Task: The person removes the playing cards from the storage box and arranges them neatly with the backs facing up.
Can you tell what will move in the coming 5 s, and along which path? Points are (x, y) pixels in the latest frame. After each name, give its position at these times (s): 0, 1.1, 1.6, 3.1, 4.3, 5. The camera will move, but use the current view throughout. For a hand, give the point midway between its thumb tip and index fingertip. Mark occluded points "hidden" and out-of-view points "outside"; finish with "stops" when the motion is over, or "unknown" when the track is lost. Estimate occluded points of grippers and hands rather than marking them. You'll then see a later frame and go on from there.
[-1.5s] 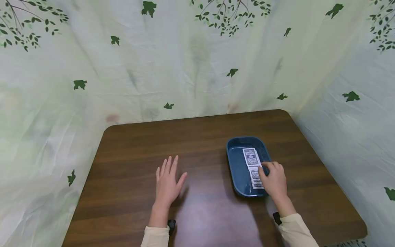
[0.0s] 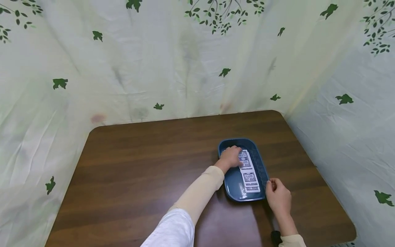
blue-backed playing card: (245, 159) (247, 159) (243, 154) (207, 161) stops
left hand: (236, 157) (236, 151) (232, 143) (196, 152) (194, 153) (197, 149)

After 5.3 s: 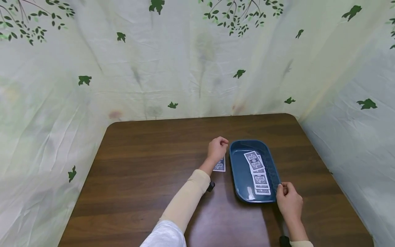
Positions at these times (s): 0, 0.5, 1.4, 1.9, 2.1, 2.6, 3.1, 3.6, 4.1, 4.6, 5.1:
blue-backed playing card: (254, 161) (254, 161) (256, 160) (256, 161) (256, 161) (257, 155) (240, 146) (209, 154) (203, 160) stops
left hand: (221, 143) (236, 147) (244, 155) (243, 157) (243, 155) (248, 145) (229, 136) (198, 144) (192, 152) (195, 154) (194, 154)

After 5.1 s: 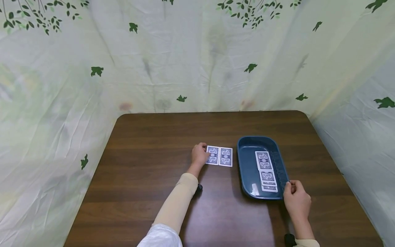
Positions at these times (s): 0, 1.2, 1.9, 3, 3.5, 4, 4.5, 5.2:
blue-backed playing card: (264, 161) (264, 161) (264, 161) (264, 161) (265, 159) (266, 157) (264, 156) (249, 152)
left hand: (202, 149) (207, 146) (235, 141) (252, 151) (252, 153) (253, 150) (255, 145) (239, 141)

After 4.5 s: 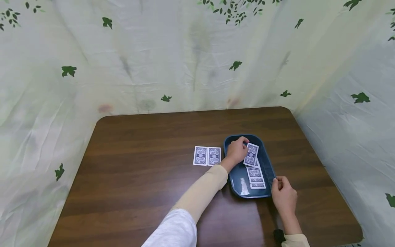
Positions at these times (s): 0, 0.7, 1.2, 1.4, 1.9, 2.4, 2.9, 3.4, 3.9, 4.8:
blue-backed playing card: (251, 154) (236, 152) (218, 151) (209, 151) (190, 151) (184, 154) stops
left hand: (242, 144) (227, 141) (207, 141) (198, 142) (179, 144) (172, 148) (175, 150) (175, 151) (175, 151) (204, 134)

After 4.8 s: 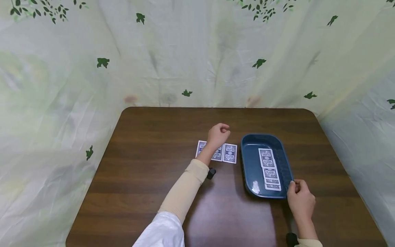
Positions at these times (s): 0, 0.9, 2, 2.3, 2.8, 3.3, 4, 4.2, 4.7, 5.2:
blue-backed playing card: (267, 158) (267, 158) (268, 157) (268, 159) (271, 157) (269, 157) (271, 153) (272, 152) (250, 138) (195, 141)
left hand: (223, 130) (260, 154) (257, 155) (256, 156) (260, 151) (259, 146) (259, 146) (261, 142) (237, 130) (185, 133)

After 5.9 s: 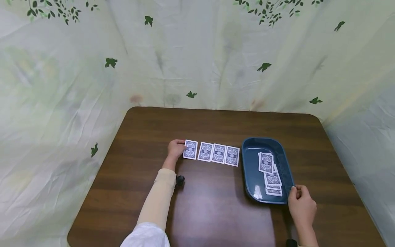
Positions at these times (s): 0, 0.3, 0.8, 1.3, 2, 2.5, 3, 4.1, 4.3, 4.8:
left hand: (180, 145) (183, 144) (184, 145) (183, 146) (183, 145) (217, 132) (259, 156) (258, 158) (258, 158) (258, 154)

